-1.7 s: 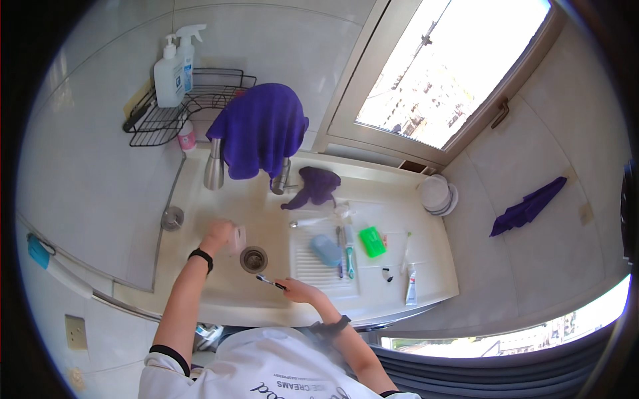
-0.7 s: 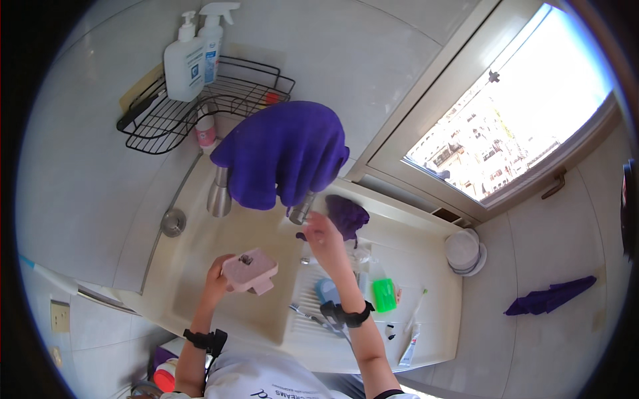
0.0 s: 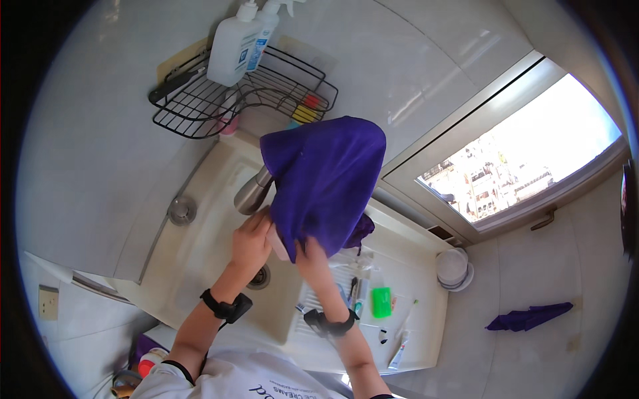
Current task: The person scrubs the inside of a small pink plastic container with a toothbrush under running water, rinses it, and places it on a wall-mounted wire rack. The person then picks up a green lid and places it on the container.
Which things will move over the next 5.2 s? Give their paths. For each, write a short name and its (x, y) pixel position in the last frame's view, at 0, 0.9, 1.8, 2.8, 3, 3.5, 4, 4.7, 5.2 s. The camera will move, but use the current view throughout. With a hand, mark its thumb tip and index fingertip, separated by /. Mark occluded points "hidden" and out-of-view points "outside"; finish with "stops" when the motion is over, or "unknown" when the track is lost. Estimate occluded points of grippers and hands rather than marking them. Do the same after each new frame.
pink hinged soap box: (279, 244) (280, 255) (287, 224) (285, 232) (285, 241) (263, 229) (263, 242) (252, 277) (274, 292)
large purple towel: (324, 180) (317, 175) (336, 171) (326, 160) (321, 159) (318, 163) (322, 165) (320, 155) (320, 155)
left hand: (269, 227)/(272, 213) (274, 232)/(276, 221) (304, 277)/(305, 257) (300, 266)/(303, 255) (289, 259)/(296, 253) (269, 232)/(282, 230) (247, 236)/(256, 230) (225, 264)/(232, 258) (240, 273)/(236, 272)
right hand: (295, 239)/(304, 233) (298, 223)/(303, 201) (308, 287)/(306, 270) (314, 228)/(313, 209) (317, 226)/(316, 209) (343, 235)/(342, 221) (305, 262)/(306, 244) (368, 306)/(390, 295) (368, 305)/(391, 294)

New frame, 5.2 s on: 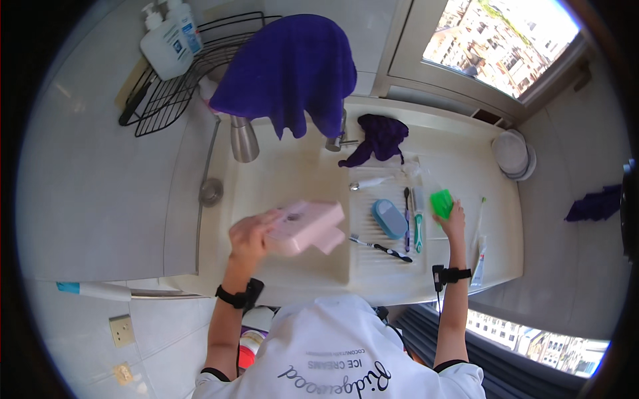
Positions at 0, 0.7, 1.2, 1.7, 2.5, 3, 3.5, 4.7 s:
pink hinged soap box: (305, 226) (301, 203) (350, 215) (366, 218) (352, 215) (367, 231) (385, 208) outside
green soap bar: (441, 203) (441, 202) (405, 217) (374, 245) (351, 240) (356, 252) (367, 210) outside
left hand: (262, 220)/(259, 220) (278, 200)/(275, 196) (331, 197)/(332, 199) (343, 204)/(346, 204) (328, 200)/(336, 207) (343, 203)/(352, 214) (340, 203)/(354, 203) (176, 23)/(198, 19)
right hand: (435, 218)/(455, 199) (434, 214)/(449, 199) (407, 237)/(400, 209) (380, 266)/(377, 230) (386, 244)/(386, 223) (395, 234)/(382, 230) (399, 228)/(388, 220) outside

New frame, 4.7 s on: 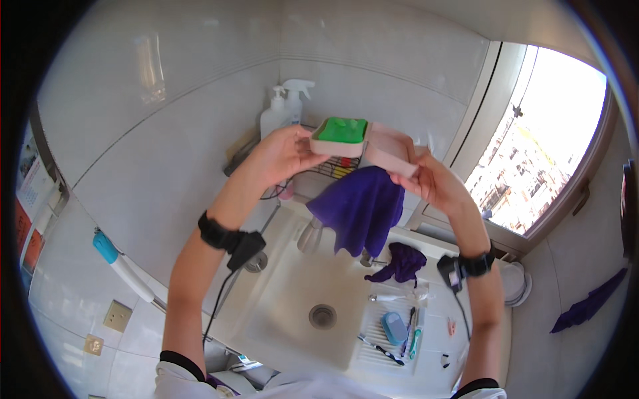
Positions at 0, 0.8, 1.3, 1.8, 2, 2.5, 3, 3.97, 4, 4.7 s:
pink hinged soap box: (367, 146) (333, 154) (335, 155) (334, 157) (333, 161) (333, 158) (331, 158) stops
green soap bar: (341, 131) (312, 147) stops
left hand: (308, 132)/(320, 135) (307, 149)/(308, 150) (303, 165)/(301, 165) (299, 166)/(296, 166) (295, 167)/(292, 167) (302, 162)/(301, 162) (274, 238)/(281, 219) (267, 279)/(273, 269) (268, 279)/(275, 269) (278, 284)/(285, 275)
right hand: (417, 158)/(400, 157) (346, 150)/(347, 160) (350, 156)/(360, 151) (354, 171)/(362, 163) (349, 168)/(358, 163) (361, 165)/(358, 164) (386, 158)/(381, 148) (359, 166)/(365, 172) (359, 166)/(365, 172) (364, 161)/(361, 165)

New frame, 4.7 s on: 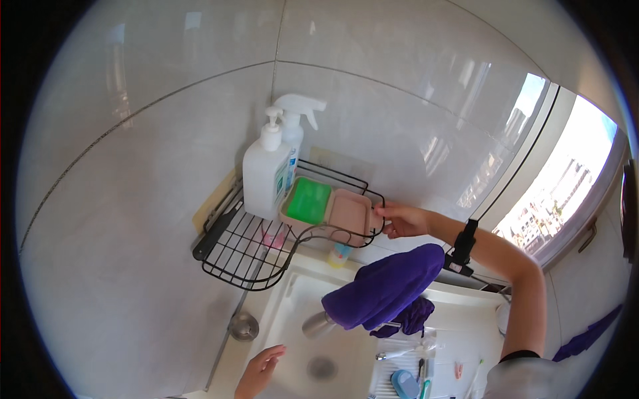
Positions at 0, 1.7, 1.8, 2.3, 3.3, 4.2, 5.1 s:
left hand: (277, 359)/(283, 348) (276, 356)/(282, 346) (276, 357)/(281, 347) (273, 360)/(279, 350) (312, 380)/(306, 380) (332, 378)/(323, 380) (413, 393)/(411, 380)
right hand: (380, 212)/(375, 214) (388, 212)/(385, 212) (388, 213)/(386, 213) (390, 218)/(387, 215) outside outside/(481, 395) (432, 375)/(426, 372)

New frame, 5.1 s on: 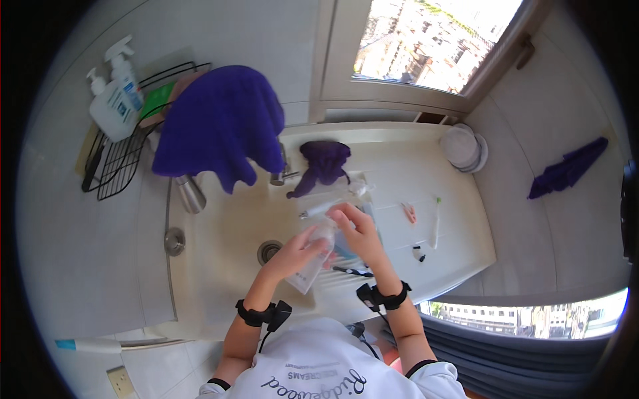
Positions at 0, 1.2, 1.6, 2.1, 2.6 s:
white toothpaste tube: (313, 255) (314, 274) (289, 281) (281, 287) (253, 257)
left hand: (328, 244)/(329, 230) (319, 282)/(314, 273) (301, 269)/(310, 272) (292, 273)/(298, 274) (230, 244)/(250, 237)
right hand: (335, 215)/(332, 214) (307, 229)/(310, 260) (291, 219)/(289, 245) (279, 246)/(282, 257) (263, 264)/(266, 272)

